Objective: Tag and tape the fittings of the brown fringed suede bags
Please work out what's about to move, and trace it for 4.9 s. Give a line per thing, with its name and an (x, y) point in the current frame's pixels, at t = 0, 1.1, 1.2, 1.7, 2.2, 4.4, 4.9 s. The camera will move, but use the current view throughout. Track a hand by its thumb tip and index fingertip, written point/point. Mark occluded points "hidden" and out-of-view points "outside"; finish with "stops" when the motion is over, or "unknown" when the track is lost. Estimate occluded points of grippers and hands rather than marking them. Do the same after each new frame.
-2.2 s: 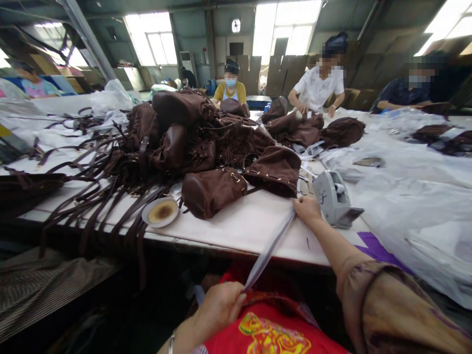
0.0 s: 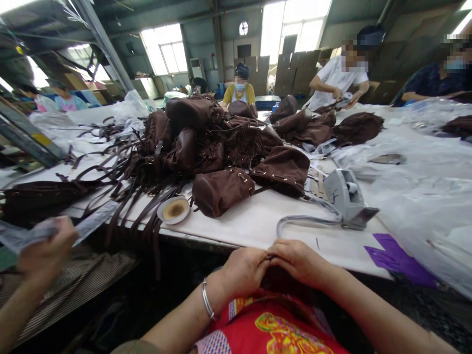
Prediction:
bag strap in translucent plastic sleeve: (280, 231) (282, 218) (282, 221) (283, 220) (291, 209) (301, 256) (271, 249)
left hand: (267, 264)/(268, 269) (258, 251)/(255, 250) (259, 249)/(250, 246) (272, 256)/(261, 247) (277, 262)/(266, 246) unknown
right hand: (276, 258)/(270, 257) (271, 250)/(268, 250) (276, 250)/(273, 249) (277, 253)/(273, 249) (271, 247)/(266, 246) (323, 208)/(319, 209) (310, 193)/(308, 195)

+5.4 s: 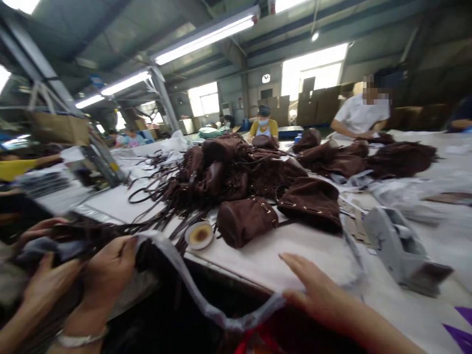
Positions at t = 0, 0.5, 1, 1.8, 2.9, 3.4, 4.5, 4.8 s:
bag strap in translucent plastic sleeve: (240, 325) (278, 335) (303, 321) (296, 290) (305, 265) (305, 262) (307, 263) (310, 265)
left hand: (134, 240)/(133, 242) (164, 220)/(163, 223) (291, 253)/(284, 251) (294, 262)/(296, 271) (298, 265)/(297, 270) (298, 265)/(300, 266) (304, 265)/(300, 267) (306, 276)/(307, 275)
right hand: (289, 287)/(279, 256) (380, 327)/(368, 333) (303, 283)/(299, 259) (310, 283)/(303, 281) (323, 270)/(315, 275) (315, 267)/(308, 272) (314, 261)/(312, 267) (316, 261)/(314, 265)

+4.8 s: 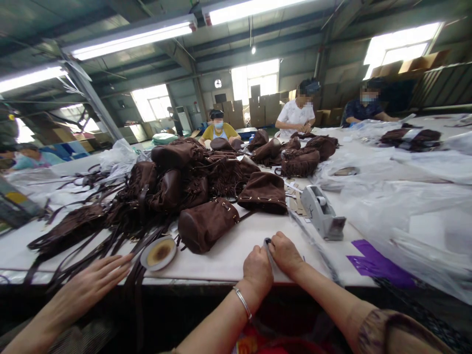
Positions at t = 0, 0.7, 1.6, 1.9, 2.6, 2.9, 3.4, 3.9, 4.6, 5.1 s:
left hand: (265, 259)/(267, 257) (273, 248)/(267, 249) (274, 264)/(270, 259) (270, 256)/(267, 257) (270, 255)/(269, 256) (272, 251)/(267, 252) (262, 254)/(261, 254) (273, 256)/(270, 257) (260, 254)/(257, 256) (269, 259)/(264, 257)
right hand: (272, 243)/(271, 247) (280, 253)/(267, 233) (271, 249)/(276, 257) (276, 253)/(275, 258) (272, 242)/(278, 246) (277, 248)/(278, 256) (271, 248)/(277, 249) (271, 247)/(274, 255) (268, 251)/(275, 250) (272, 252)/(274, 261)

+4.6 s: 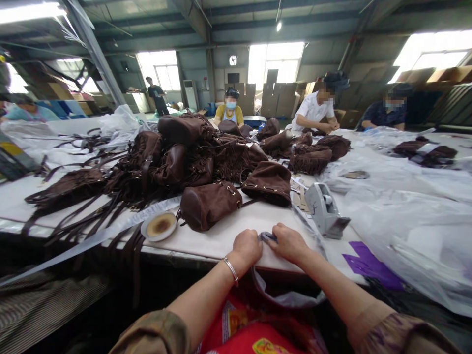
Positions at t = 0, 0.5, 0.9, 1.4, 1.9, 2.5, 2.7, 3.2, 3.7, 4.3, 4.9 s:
left hand: (260, 240)/(256, 241) (269, 245)/(263, 242) (266, 241)/(263, 238) (270, 247)/(263, 244) (264, 247)/(261, 240) (266, 247)/(261, 242) (264, 247)/(264, 241) (257, 238)/(253, 238) (262, 240)/(265, 235) (264, 241)/(267, 238) (265, 247)/(266, 246)
right hand: (269, 238)/(274, 238) (272, 240)/(272, 248) (272, 241)/(274, 241) (265, 236)/(269, 246) (269, 243)/(270, 242) (270, 242)/(269, 245) (272, 243)/(268, 239) (261, 240)/(268, 237) (275, 253)/(270, 243) (271, 249)/(268, 248) (267, 245)/(268, 245)

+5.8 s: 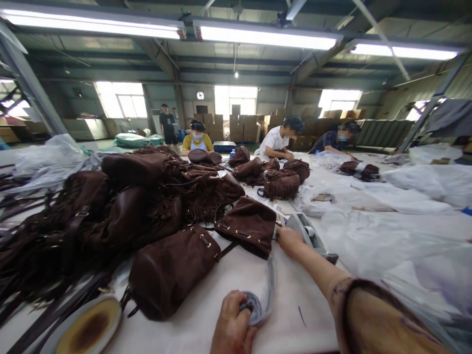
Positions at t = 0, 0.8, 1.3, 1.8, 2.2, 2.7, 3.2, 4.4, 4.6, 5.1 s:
bag strap in translucent plastic sleeve: (252, 307) (252, 306) (253, 307) (254, 310) (259, 307) (271, 310) (278, 313) (277, 314) (280, 316) (276, 313)
narrow brown cardboard strip: hidden hidden hidden hidden (298, 293) (299, 339) (301, 343) (299, 338) (295, 336) (285, 331)
left hand: (247, 325)/(252, 319) (247, 323)/(252, 317) (246, 327)/(253, 318) (250, 328)/(257, 325) (260, 324)/(262, 323) (264, 298)/(268, 301) (272, 302)/(272, 304) (268, 300)/(270, 304) (274, 305)/(274, 309) (274, 309)/(273, 314)

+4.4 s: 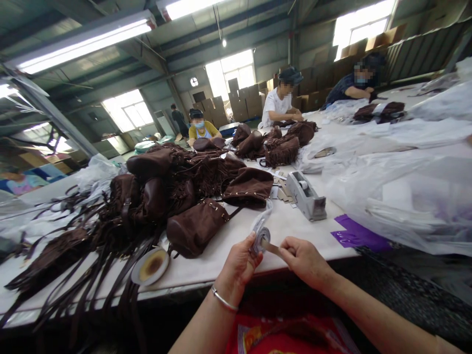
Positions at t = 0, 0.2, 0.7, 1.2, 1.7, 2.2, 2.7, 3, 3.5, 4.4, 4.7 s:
bag strap in translucent plastic sleeve: (262, 240) (262, 239) (259, 238) (257, 234) (253, 235) (252, 241) (254, 247) (255, 250) stops
narrow brown cardboard strip: (277, 251) (276, 251) (270, 250) (258, 238) (254, 241) (248, 238) (253, 240) (254, 240) hidden hidden hidden
left hand: (255, 232)/(258, 236) (256, 233)/(260, 237) (255, 234)/(259, 240) (256, 235)/(258, 239) (254, 237)/(253, 243) (258, 243)/(255, 248) (254, 248)/(261, 246) (255, 248)/(260, 252) (256, 249)/(260, 253) (259, 249)/(261, 254) (262, 252)/(262, 254)
right hand: (279, 250)/(286, 260) (278, 250)/(284, 260) (271, 252)/(273, 258) (258, 241)/(264, 248) (261, 249)/(269, 258) (259, 244)/(257, 249) (255, 237)/(256, 243) (255, 238)/(256, 241) (252, 240)/(255, 243) (257, 239)/(253, 241) (256, 240)/(261, 244)

